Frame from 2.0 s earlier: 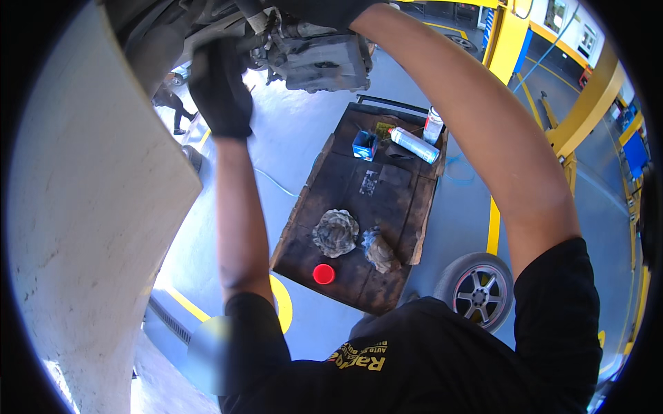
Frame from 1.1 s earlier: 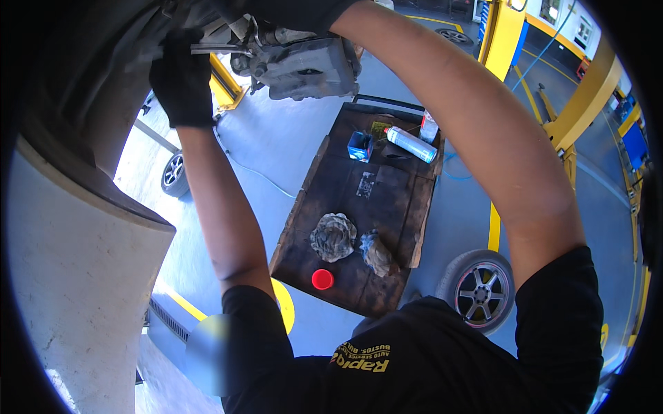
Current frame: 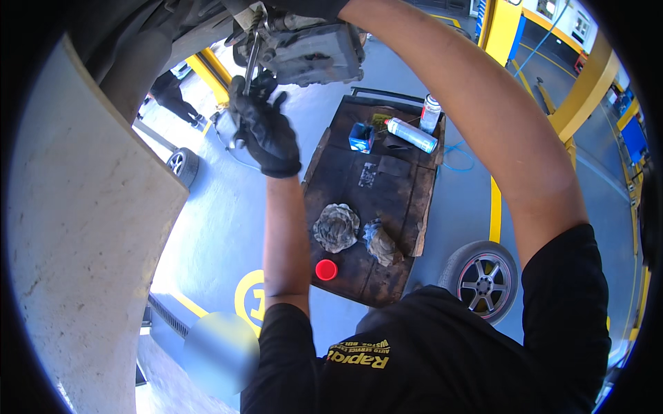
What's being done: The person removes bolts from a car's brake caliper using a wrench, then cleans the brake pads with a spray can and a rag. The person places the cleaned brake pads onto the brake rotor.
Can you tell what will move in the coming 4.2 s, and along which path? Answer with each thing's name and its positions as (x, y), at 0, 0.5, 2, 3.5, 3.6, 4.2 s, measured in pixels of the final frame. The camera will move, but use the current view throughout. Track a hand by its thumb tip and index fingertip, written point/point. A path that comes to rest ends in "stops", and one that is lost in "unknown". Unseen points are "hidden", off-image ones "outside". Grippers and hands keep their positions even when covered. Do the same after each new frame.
slim steel combination wrench: (248, 82) (213, 76) (194, 66) (242, 6) (240, 5) (250, 83)
left hand: (230, 101)/(239, 80) (202, 102)/(209, 78) (213, 44)/(220, 34) outside outside (238, 88)/(250, 69)

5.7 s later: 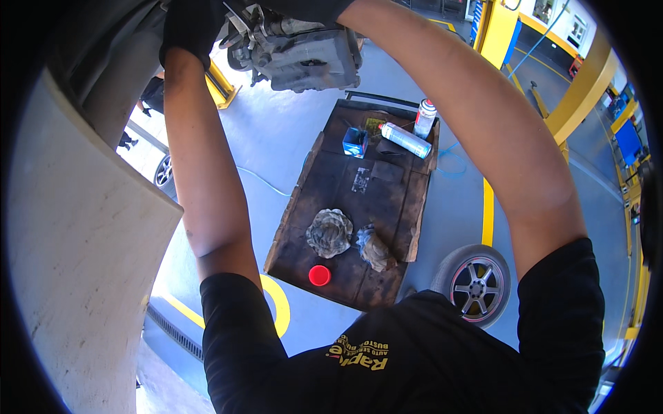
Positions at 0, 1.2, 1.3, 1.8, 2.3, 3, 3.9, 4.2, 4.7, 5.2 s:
slim steel combination wrench: (224, 5) (220, 14) (228, 10) (207, 6) (217, 77) (200, 74) (182, 79) (198, 88) (201, 70) (203, 75)
larger steel combination wrench: hidden hidden hidden hidden outside outside outside outside outside (333, 102)
left hand: outside (223, 6)/(230, 11) outside outside (128, 163)/(183, 160) (202, 61)/(202, 53) (128, 86)/(129, 111) (109, 168)/(160, 172) (172, 92)/(188, 56) (138, 92)/(183, 77)

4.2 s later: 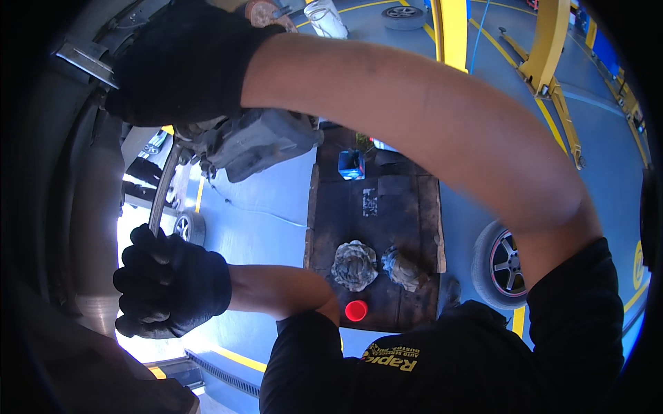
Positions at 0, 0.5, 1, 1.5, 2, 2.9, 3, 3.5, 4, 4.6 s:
slim steel combination wrench: (157, 212) (146, 210) (155, 199) (138, 208) (226, 221) (265, 192) (263, 193) (243, 164) (249, 183) (252, 179)
larger steel combination wrench: (124, 85) (128, 74) (301, 169) (405, 236) (308, 171) (295, 167) (295, 169) (296, 176) (297, 176) (308, 183)
left hand: (118, 323)/(163, 309) (131, 248)/(127, 195) (106, 240)/(139, 207) (109, 246)/(137, 175) (230, 218)/(226, 189) (254, 175)/(266, 172) (254, 168)/(266, 165) (249, 148)/(252, 147) (237, 150)/(251, 150) (238, 143)/(255, 134)
right hand: (126, 92)/(136, 73) (132, 80)/(149, 70) unknown

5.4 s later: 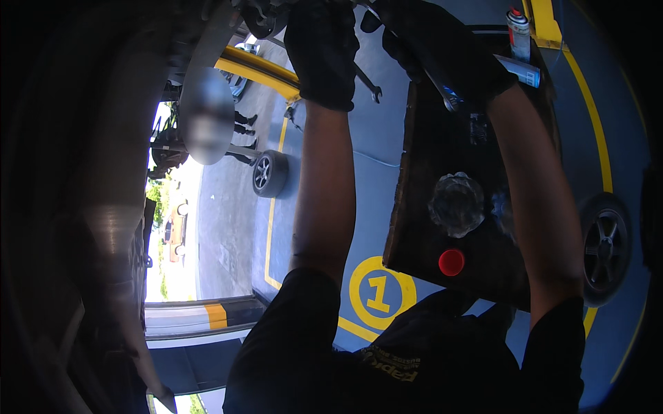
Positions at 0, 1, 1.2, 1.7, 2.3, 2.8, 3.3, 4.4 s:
slim steel combination wrench: (340, 52) (340, 65) (325, 55) (324, 56) (340, 77) (335, 74) (337, 96) (374, 48)
larger steel combination wrench: (404, 47) (400, 48) (398, 48) (399, 49) (394, 46) (389, 48) (407, 55) (411, 54)
left hand: (343, 15)/(330, 4) (347, 27)/(336, 16) (343, 23)/(337, 15) (341, 23)/(335, 13) (327, 30)/(332, 31) (311, 28)/(324, 36) (295, 37)/(314, 37) (373, 35)/(373, 32)
right hand: (381, 5)/(375, 30) (377, 42)/(375, 47) (378, 34)/(373, 43) (377, 19)/(372, 37) (366, 18)/(367, 40) (374, 31)/(366, 39) (378, 36)/(364, 34) (379, 20)/(384, 40)

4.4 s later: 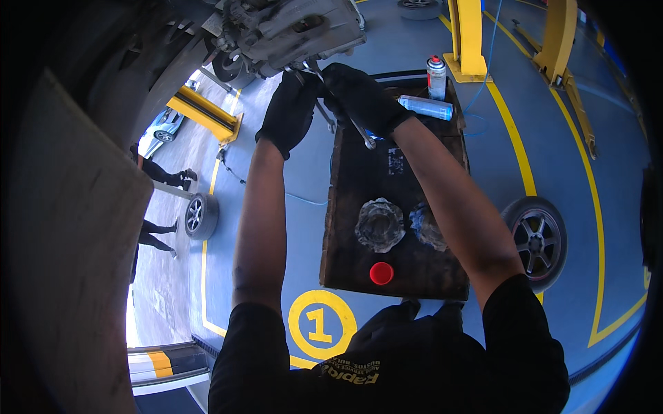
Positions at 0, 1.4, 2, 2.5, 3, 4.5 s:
slim steel combination wrench: (314, 99) (294, 123) (309, 102) (293, 80) (281, 121) (297, 108)
larger steel combination wrench: (341, 105) (342, 105) (343, 104) (341, 120) (341, 117) (340, 111)
left hand: (315, 90)/(315, 86) (305, 86)/(312, 90) (317, 84)/(319, 82) (307, 77)/(303, 81) (298, 89)/(303, 93) (283, 58)/(291, 76)

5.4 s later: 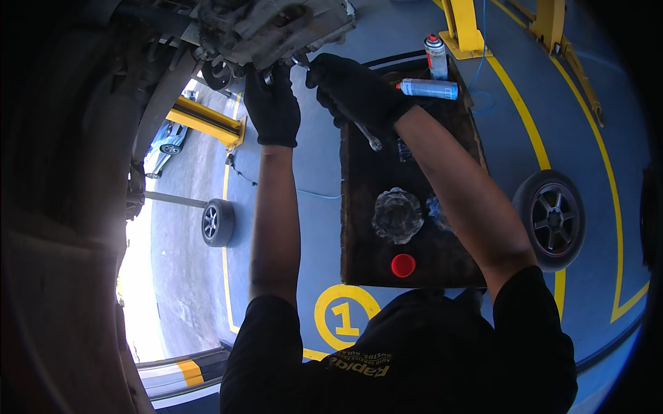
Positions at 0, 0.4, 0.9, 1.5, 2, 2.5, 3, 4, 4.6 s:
slim steel combination wrench: (269, 73) (265, 77) (266, 79) (286, 124) (287, 85) (285, 116) stops
larger steel combination wrench: (341, 101) (340, 102) (338, 106) (342, 108) (333, 110) (328, 106) (331, 109) (333, 109) (322, 101)
left hand: (281, 68)/(277, 61) (286, 67)/(278, 57) (286, 71)/(273, 59) (300, 65)/(309, 74) (302, 72)/(301, 70) (298, 91)/(300, 81) (302, 98)/(312, 101) (304, 88)/(309, 97) (306, 111)/(324, 112)
right hand: (311, 76)/(311, 89) (311, 75)/(311, 88) (309, 77)/(307, 88) (307, 77)/(307, 89) (303, 84)/(308, 80) (303, 81)/(306, 80) (301, 83)/(312, 76) (302, 69)/(314, 71) (295, 64)/(304, 80)

